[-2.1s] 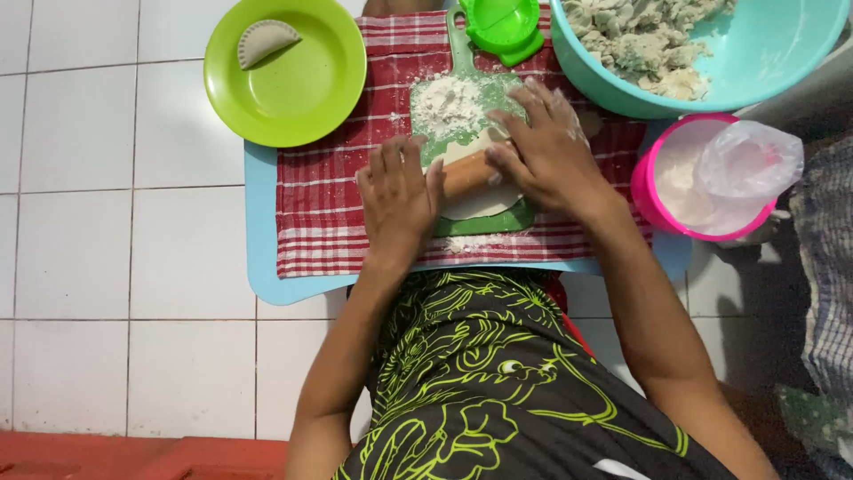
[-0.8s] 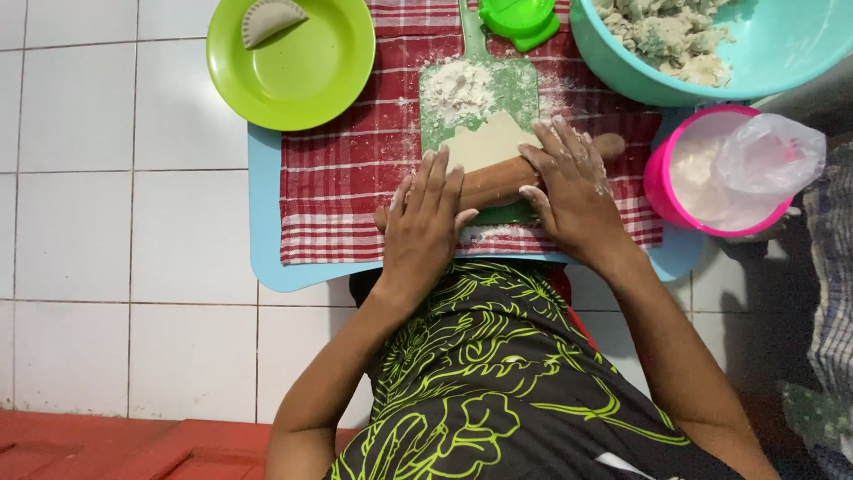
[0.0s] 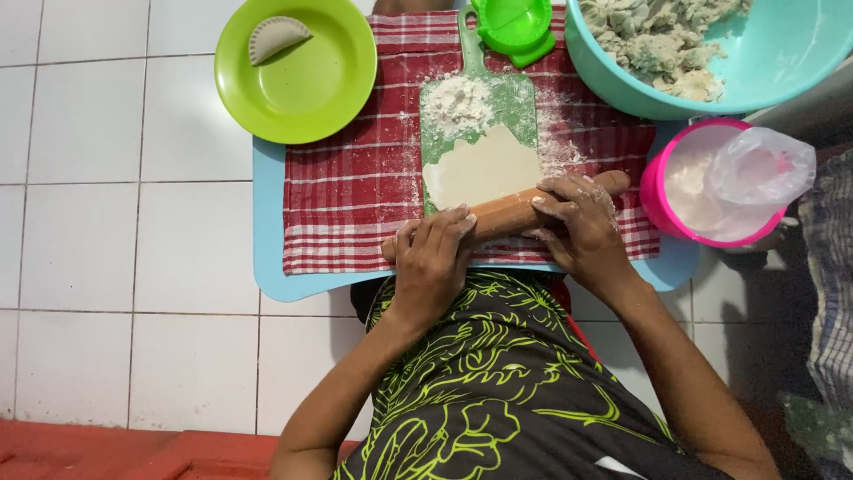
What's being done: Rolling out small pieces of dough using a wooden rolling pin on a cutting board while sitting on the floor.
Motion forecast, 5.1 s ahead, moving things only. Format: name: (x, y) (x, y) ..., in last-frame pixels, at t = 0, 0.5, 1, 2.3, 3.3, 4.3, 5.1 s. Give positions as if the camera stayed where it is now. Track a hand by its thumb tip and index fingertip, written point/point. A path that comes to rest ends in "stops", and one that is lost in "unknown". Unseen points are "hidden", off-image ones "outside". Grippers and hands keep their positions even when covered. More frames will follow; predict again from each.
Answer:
wooden rolling pin: (505, 215) (498, 184) (485, 146) (476, 111) (489, 186) (486, 210) (487, 165)
piece of pale dough: (484, 173) (489, 162) (488, 161) (483, 154) (480, 160) (477, 166) (485, 161)
left hand: (475, 243)/(474, 218) (465, 189)/(455, 148) (447, 123)/(424, 80) (425, 63)/(411, 34) (456, 195)/(426, 144) (452, 231)/(438, 194) (460, 124)/(437, 79)
right hand: (529, 228)/(533, 201) (520, 185)/(523, 153) (506, 108)/(513, 85) (497, 28)/(504, 15) (501, 199)/(520, 138) (507, 232)/(518, 194) (496, 100)/(514, 60)

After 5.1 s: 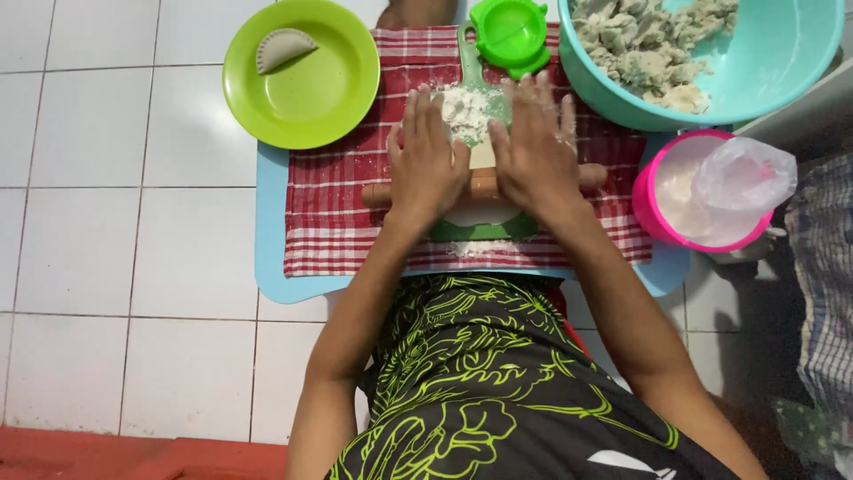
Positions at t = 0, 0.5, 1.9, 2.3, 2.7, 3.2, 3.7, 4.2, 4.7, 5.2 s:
wooden rolling pin: (484, 185) (484, 233) (362, 169) stops
piece of pale dough: (482, 180) (478, 184) (471, 190) (474, 192) (479, 191) (464, 180) (465, 182) (456, 190) (446, 182) (444, 183)
left hand: (457, 143)/(435, 98) (485, 236)/(462, 184) (387, 179)/(350, 154) (465, 172)/(452, 122) (466, 186)/(456, 141) (484, 220)/(470, 192) (452, 200)/(449, 177) (485, 232)/(438, 192) (457, 233)/(449, 216) (457, 231)/(437, 218)
right hand: (495, 122)/(513, 82) (492, 217)/(506, 168) (487, 159)/(495, 148) (496, 166)/(499, 145) (513, 176)/(526, 173) (489, 153)/(493, 154) (481, 216)/(470, 153) (503, 199)/(491, 185) (484, 188)/(466, 175) (478, 187)/(468, 160)

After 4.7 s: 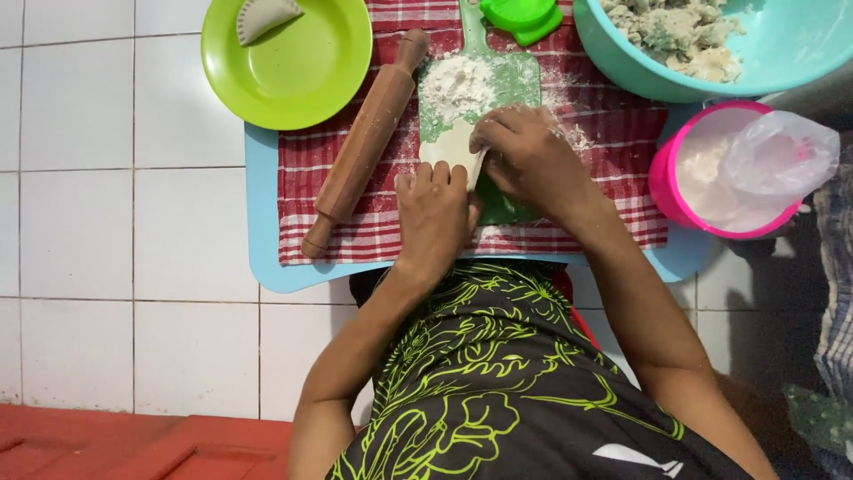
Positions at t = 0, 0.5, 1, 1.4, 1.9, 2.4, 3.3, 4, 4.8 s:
piece of pale dough: (456, 151) (453, 152) (456, 147) (460, 134) (480, 129) (481, 166) (485, 161) stops
left hand: (468, 205)/(459, 187) (468, 203)/(447, 189) (460, 199)/(441, 180) (437, 170)/(426, 163) (432, 151)/(421, 143) (438, 146)/(425, 114) (447, 160)/(431, 126) (449, 160)/(451, 124) (496, 238)/(493, 186)
right hand: (496, 156)/(477, 142) (490, 155)/(479, 126) (491, 147)/(483, 118) (501, 131)/(493, 104) (520, 115)/(523, 78) (530, 153)/(530, 98) (489, 228)/(473, 203) (472, 216)/(487, 193) (518, 199)/(507, 186)

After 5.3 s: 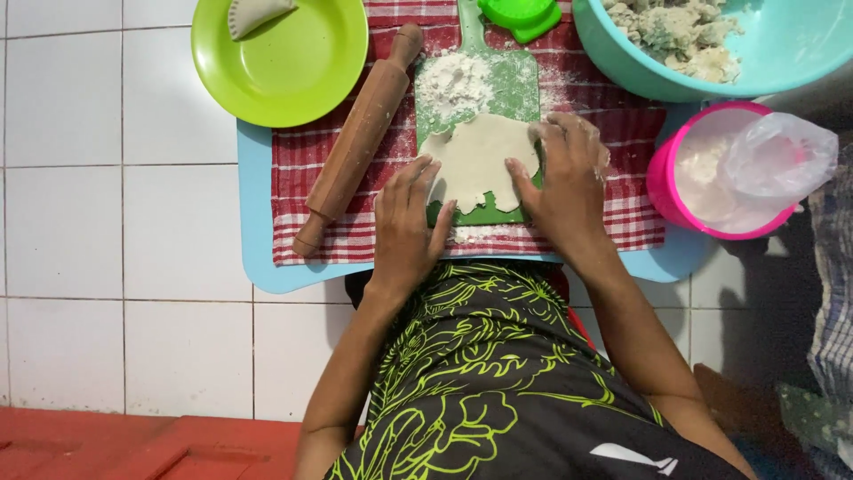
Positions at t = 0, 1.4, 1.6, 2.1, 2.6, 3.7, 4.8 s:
piece of pale dough: (480, 161) (482, 136) (547, 109) (551, 121) (555, 121) (555, 121) (551, 127)
left hand: (454, 201)/(440, 164) (418, 194)/(410, 161) (459, 213)/(454, 192) (471, 214)/(461, 205) (476, 213)/(478, 197) (478, 124)/(479, 118) (480, 216)/(477, 201)
right hand: (514, 157)/(532, 131) (490, 138)/(498, 113) (562, 105)/(568, 74) (571, 121)/(581, 88) (575, 121)/(586, 88) (575, 123)/(587, 87) (569, 118)/(581, 90)

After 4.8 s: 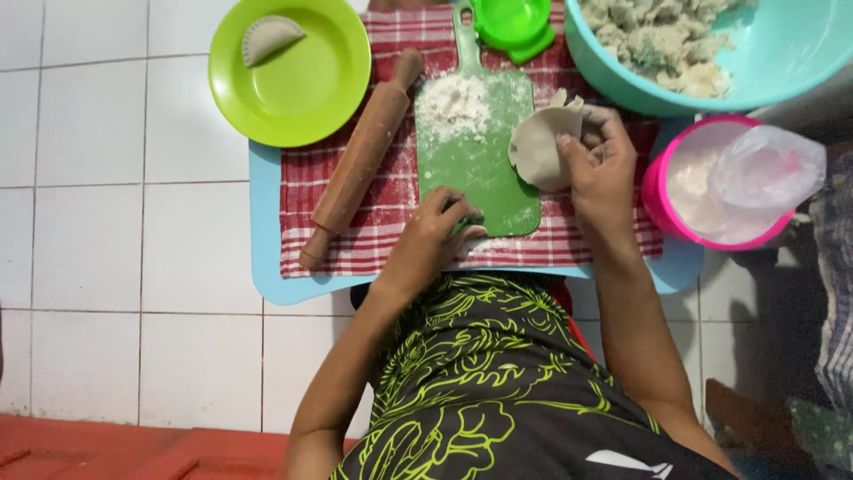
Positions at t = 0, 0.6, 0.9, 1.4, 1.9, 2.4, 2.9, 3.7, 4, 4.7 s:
piece of pale dough: (545, 144) (527, 156) (531, 157) (493, 177) (496, 181) (502, 183) (502, 184) (506, 186) (498, 192) (531, 169)
left hand: (478, 229)/(475, 215) (477, 210)/(478, 206) (477, 205)/(479, 191) (493, 188)/(477, 160) (472, 182)/(459, 138) (495, 192)/(492, 166) (511, 228)/(511, 170) (537, 223)/(526, 151) (519, 196)/(520, 182) (526, 182)/(527, 130)
right hand: (561, 135)/(572, 108) (552, 147)/(552, 122) (552, 154)/(549, 128) (506, 179)/(500, 150) (499, 193)/(499, 152) (488, 189)/(494, 157) (532, 153)/(500, 158) (562, 131)/(480, 148) (580, 141)/(478, 160) (560, 129)/(497, 139)

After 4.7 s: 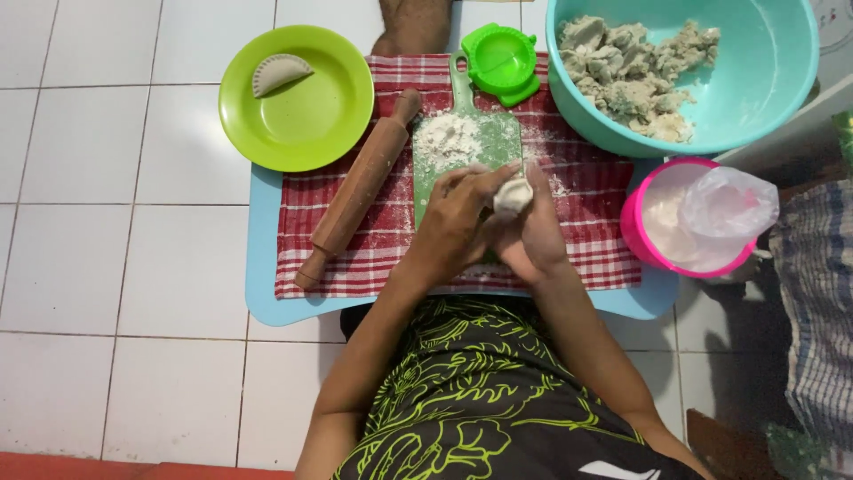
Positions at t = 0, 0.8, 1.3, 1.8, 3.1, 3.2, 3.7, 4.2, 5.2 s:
piece of pale dough: (512, 197) (481, 193) (498, 191) (454, 196) (455, 199) (457, 196) (478, 190) (475, 196) (467, 193)
left hand: (508, 208)/(509, 162) (493, 225)/(473, 160) (491, 229)/(472, 160) (463, 193)/(473, 182) (458, 191)/(470, 192) (460, 185)/(474, 186) (494, 213)/(494, 182) (478, 208)/(481, 187) (483, 211)/(479, 165)
right hand: (537, 163)/(481, 170) (495, 186)/(472, 173) (506, 180)/(489, 183) (491, 200)/(468, 193) (466, 225)/(447, 205) (463, 238)/(450, 211) (476, 194)/(470, 208) (514, 184)/(458, 188) (488, 198)/(463, 176)

